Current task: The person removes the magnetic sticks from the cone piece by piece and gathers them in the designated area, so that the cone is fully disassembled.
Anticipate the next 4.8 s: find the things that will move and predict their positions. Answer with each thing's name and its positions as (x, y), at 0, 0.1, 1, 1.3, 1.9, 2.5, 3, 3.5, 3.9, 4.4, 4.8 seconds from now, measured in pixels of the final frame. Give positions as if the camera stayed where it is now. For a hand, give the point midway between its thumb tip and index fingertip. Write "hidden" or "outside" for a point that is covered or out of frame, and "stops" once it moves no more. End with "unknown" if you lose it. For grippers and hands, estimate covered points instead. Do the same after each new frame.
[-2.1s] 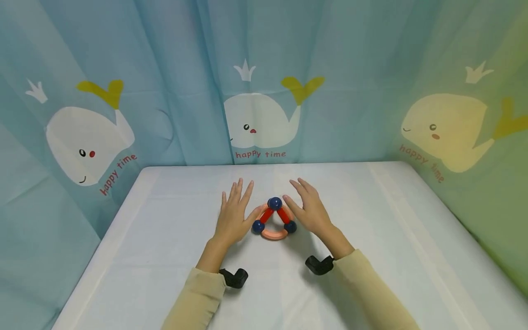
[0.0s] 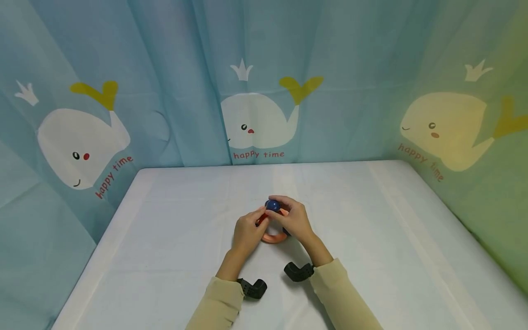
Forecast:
left hand: (278, 212) (278, 213) (277, 213) (277, 212) (275, 211) (274, 210) (278, 215) (286, 220) (289, 220) (294, 220) (296, 219)

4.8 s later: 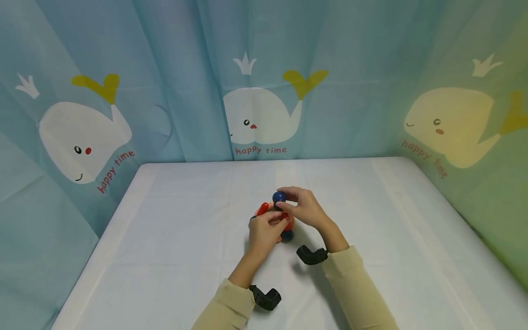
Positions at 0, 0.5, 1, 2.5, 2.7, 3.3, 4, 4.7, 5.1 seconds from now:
blue magnetic ball: (279, 198) (282, 192) (282, 191) (289, 182) (293, 181) (306, 188) stops
left hand: (299, 216) (300, 217) (282, 197) (294, 194) (294, 193) (294, 194) (295, 194) (292, 220) (297, 237)
right hand: (287, 198) (291, 191) (291, 190) (300, 180) (302, 180) (316, 186) (318, 190) (326, 192) (324, 198)

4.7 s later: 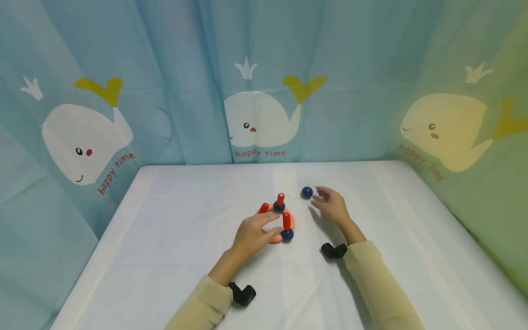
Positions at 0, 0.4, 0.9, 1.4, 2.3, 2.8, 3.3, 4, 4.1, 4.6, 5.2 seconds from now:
red magnetic stick: (286, 221) (286, 221) (286, 221) (286, 218) (289, 213) (304, 208) (308, 209) stops
left hand: (291, 222) (296, 239) (298, 236) (299, 233) (300, 231) (299, 229) (299, 228) (299, 228) (299, 228) (299, 228) (277, 215)
right hand: (325, 195) (323, 200) (310, 210) (299, 217) (298, 216) (313, 211) (318, 213) (318, 214) (319, 215) (319, 215) (319, 210)

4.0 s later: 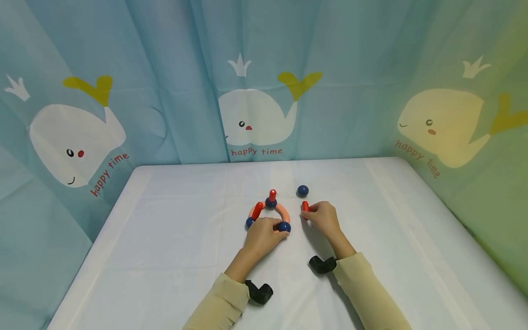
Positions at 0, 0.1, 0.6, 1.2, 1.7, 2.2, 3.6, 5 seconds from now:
red magnetic stick: (257, 211) (257, 211) (257, 211) (257, 211) (257, 211) (257, 211) (258, 210) (269, 208)
left hand: (296, 227) (296, 227) (296, 227) (274, 214) (264, 214) (266, 219) stops
right hand: (316, 213) (316, 213) (316, 214) (316, 209) (293, 210) (275, 212) (263, 212) (275, 210)

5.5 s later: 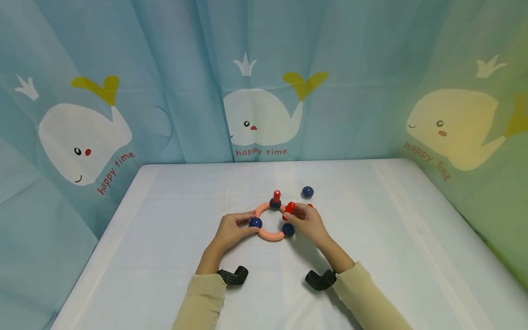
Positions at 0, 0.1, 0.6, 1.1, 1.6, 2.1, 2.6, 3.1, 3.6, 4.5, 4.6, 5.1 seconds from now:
red magnetic stick: (289, 210) (294, 208) (314, 204) (325, 210) (321, 213) stops
left hand: (267, 222) (266, 222) (268, 222) (268, 222) (268, 222) (267, 222) (268, 222) (267, 222) (272, 211) (287, 203) stops
right hand: (295, 212) (299, 211) (323, 205) (334, 212) (332, 212) (331, 211) (330, 211) (329, 210) (334, 208) (319, 199) (314, 198) (288, 201)

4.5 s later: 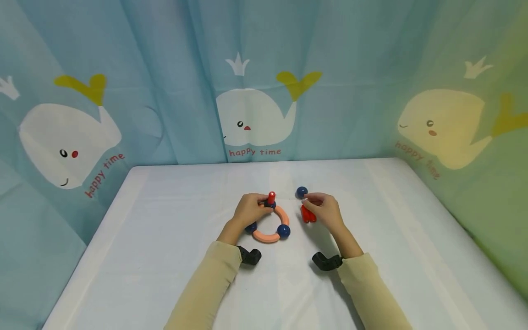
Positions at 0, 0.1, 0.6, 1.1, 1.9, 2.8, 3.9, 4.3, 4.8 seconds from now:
red magnetic stick: (271, 197) (271, 197) (269, 199) (271, 198) (290, 198) (319, 203) (319, 213) stops
left hand: (282, 203) (282, 203) (281, 205) (281, 205) (280, 205) (280, 206) (280, 205) (281, 205) (291, 225)
right hand: (313, 199) (308, 198) (282, 202) (279, 200) (299, 200) (330, 205) (332, 217) (331, 213) (318, 210)

